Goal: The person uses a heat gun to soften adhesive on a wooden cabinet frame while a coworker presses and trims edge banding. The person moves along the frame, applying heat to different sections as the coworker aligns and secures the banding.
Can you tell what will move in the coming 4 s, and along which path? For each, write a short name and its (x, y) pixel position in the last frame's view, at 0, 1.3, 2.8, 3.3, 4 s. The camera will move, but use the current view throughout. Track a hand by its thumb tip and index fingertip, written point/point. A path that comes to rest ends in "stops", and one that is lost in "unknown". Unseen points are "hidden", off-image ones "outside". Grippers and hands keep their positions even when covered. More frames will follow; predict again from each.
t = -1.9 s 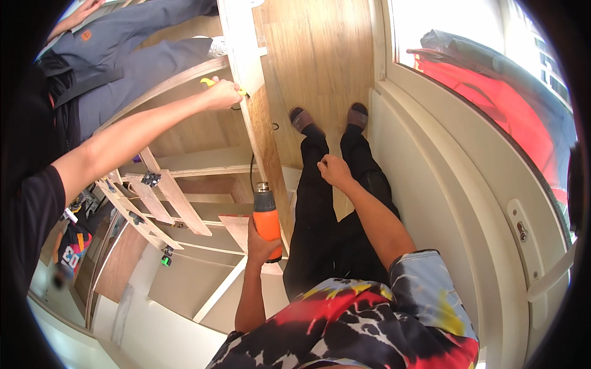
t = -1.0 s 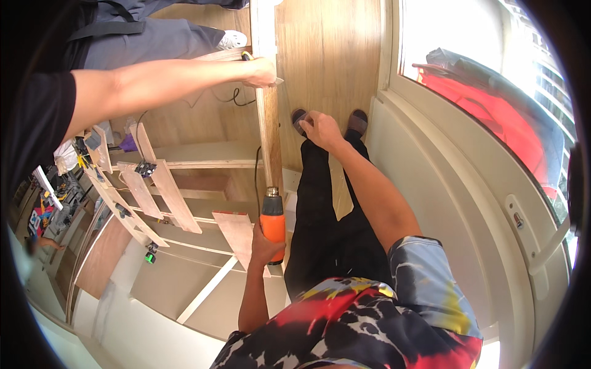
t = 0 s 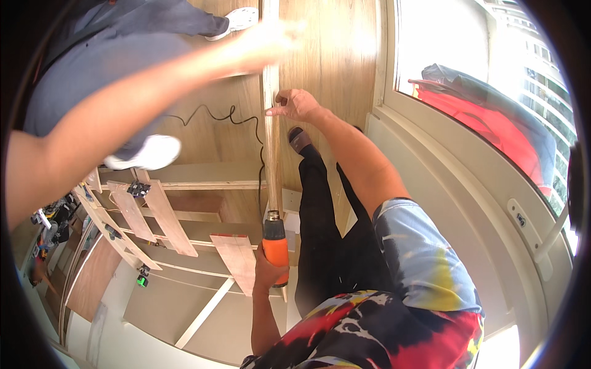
orange heat gun: (275, 249) (281, 247) (351, 126) (356, 126) (359, 118)
cream laminate banding strip: (272, 55) (271, 38) (275, 66) (276, 60) (277, 68)
left hand: (287, 265)/(264, 241) (298, 260)/(269, 239) (274, 117)/(254, 116) (275, 111)/(253, 106) (243, 178)/(228, 177)
right hand: (268, 115)/(281, 101) (278, 107)/(288, 107) (351, 148)/(358, 126) (353, 147)/(362, 124) (359, 140)/(357, 133)

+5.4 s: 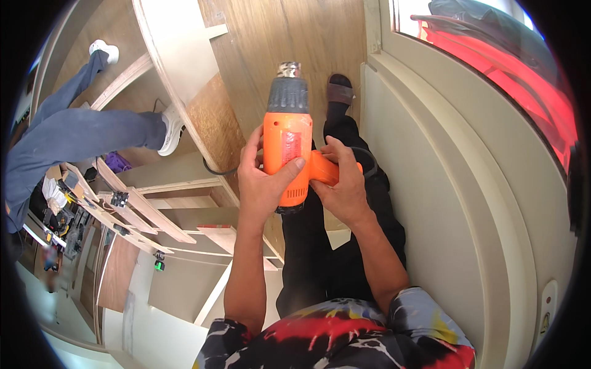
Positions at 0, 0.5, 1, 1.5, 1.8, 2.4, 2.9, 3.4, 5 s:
orange heat gun: (288, 143) (324, 111) (346, 66) (304, 65) (326, 70) (310, 60) (312, 49) (297, 48) (293, 36)
cream laminate banding strip: (178, 44) (178, 44) (178, 44) (177, 37) (175, 35) (176, 29) (174, 26) (175, 28) (170, 21)
left hand: (301, 155)/(270, 125) (240, 127)/(224, 122) (208, 102)/(179, 103) (208, 101)/(178, 105) (201, 91)/(198, 102) (199, 77)/(207, 93) (200, 78)/(207, 92) (204, 75)/(213, 94) (211, 71)/(216, 92)
right hand: (312, 179)/(324, 139) (321, 141)/(334, 113) (347, 82)/(338, 79) (312, 89)/(305, 83) (322, 89)/(323, 86) (319, 79)/(312, 79) (322, 71)/(314, 69) (302, 69)/(298, 69) (301, 57)/(293, 55)

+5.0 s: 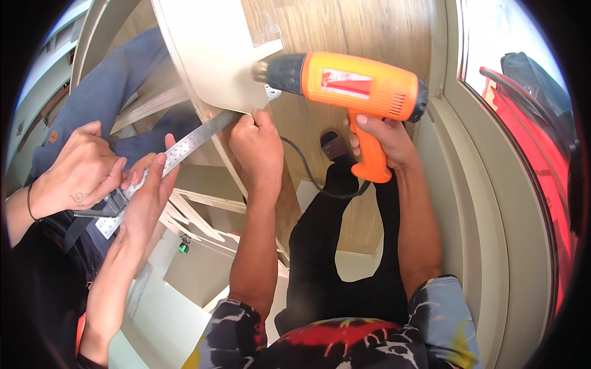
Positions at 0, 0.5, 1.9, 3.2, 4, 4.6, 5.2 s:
orange heat gun: (351, 85) (359, 92) (332, 62) (374, 95) (351, 78) (343, 73) (351, 41)
cream laminate banding strip: (212, 51) (212, 47) (211, 46) (228, 53) (210, 63) (204, 55) (206, 53)
left hand: (258, 110)/(263, 132) (253, 110)/(259, 133) (262, 100)/(269, 121) (280, 120)/(261, 128) (254, 117)/(257, 125) (252, 110)/(255, 120) (266, 102)/(278, 113)
right hand: (357, 115)/(349, 106) (351, 112)/(353, 108) (340, 92)/(331, 85) (367, 126)/(372, 123) (351, 112)/(354, 112) (342, 105)/(345, 104) (352, 77)/(352, 81)

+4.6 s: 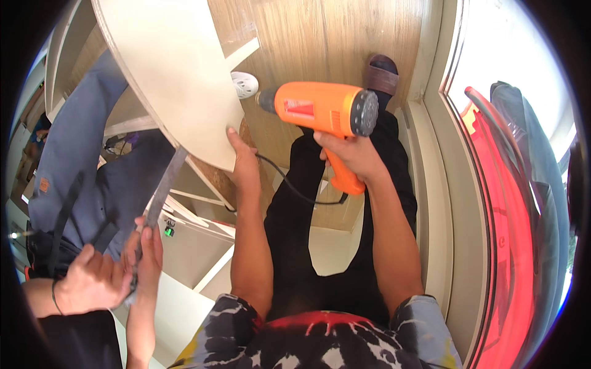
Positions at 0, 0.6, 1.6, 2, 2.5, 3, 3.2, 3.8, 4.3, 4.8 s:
orange heat gun: (320, 108) (333, 83) (305, 86) (310, 76) (344, 12) outside outside stops
cream laminate banding strip: (175, 74) (179, 76) (188, 76) (188, 76) (193, 47) (179, 85) (186, 82) (201, 43) (158, 76) (174, 49)
left hand: (229, 129)/(232, 132) (243, 123)/(254, 130) (248, 120)/(259, 127) (250, 122)/(261, 130) (247, 139)/(251, 146) (225, 163)/(232, 158) (222, 163)/(235, 165) (227, 138)/(239, 154) (217, 137)/(231, 150) (169, 85)/(198, 90)
right hand: (318, 135)/(321, 129) (329, 115)/(329, 113) (314, 116)/(315, 114) (322, 106)/(321, 105) (358, 49)/(378, 10) outside (301, 43)/(302, 29) (243, 95)/(238, 114) (238, 101)/(236, 112) (269, 3)/(273, 22)

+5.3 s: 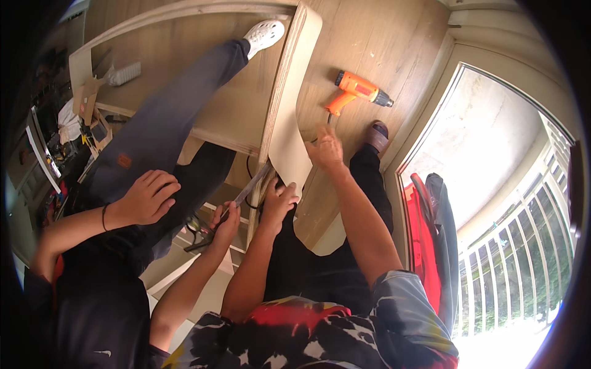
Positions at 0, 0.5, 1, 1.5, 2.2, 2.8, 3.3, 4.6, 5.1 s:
orange heat gun: (359, 89) (359, 89) (359, 89) (359, 89) (359, 89) (359, 89) (359, 89) (383, 143) (393, 244)
cream laminate banding strip: (289, 125) (291, 133) (291, 144) (275, 140) (320, 133) (383, 79) (350, 166) stops
left hand: (295, 185)/(287, 182) (286, 160)/(289, 166) (273, 173)/(274, 179) (277, 165)/(272, 166) (311, 129)/(321, 133) (420, 115)/(435, 133) (364, 188)/(348, 169) (297, 158)/(286, 151) (290, 205)/(276, 195)
right hand: (311, 143)/(322, 128) (326, 161)/(327, 163) (308, 128)/(313, 130) (306, 122)/(312, 137) (352, 91)/(357, 105) (465, 86)/(454, 102) (496, 131)/(491, 124) (365, 157)/(374, 154) (374, 239)/(378, 236)

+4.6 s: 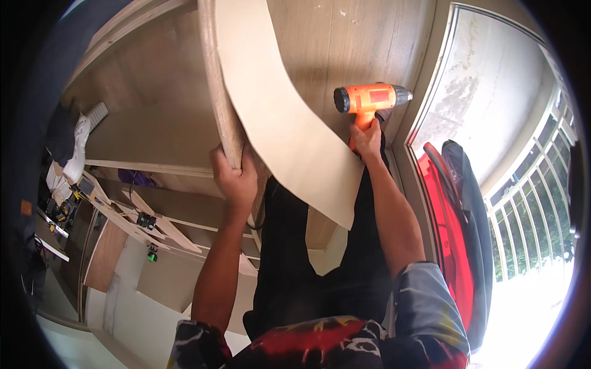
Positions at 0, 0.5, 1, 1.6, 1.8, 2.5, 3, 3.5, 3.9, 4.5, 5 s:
orange heat gun: (369, 99) (411, 261) outside (432, 338) (445, 323) (436, 341) hidden outside outside outside outside
left hand: (247, 148)/(230, 142) (270, 209)/(252, 199) (271, 264)/(264, 258) (249, 292)/(245, 283) (255, 294)/(251, 287) (240, 278)/(237, 269) (221, 269)/(219, 258) (224, 280)/(218, 263) (241, 247)/(230, 237) (268, 212)/(234, 202) (268, 197)/(230, 184)
right hand: (352, 125)/(364, 118) (382, 244)/(389, 237) (364, 346)/(377, 327) (409, 307)/(414, 281) (419, 300)/(426, 269) (425, 319)/(432, 272) (459, 357)/(460, 297) (417, 264)/(406, 169) (379, 70)/(350, 78) (355, 61)/(332, 77) (347, 22)/(333, 38)

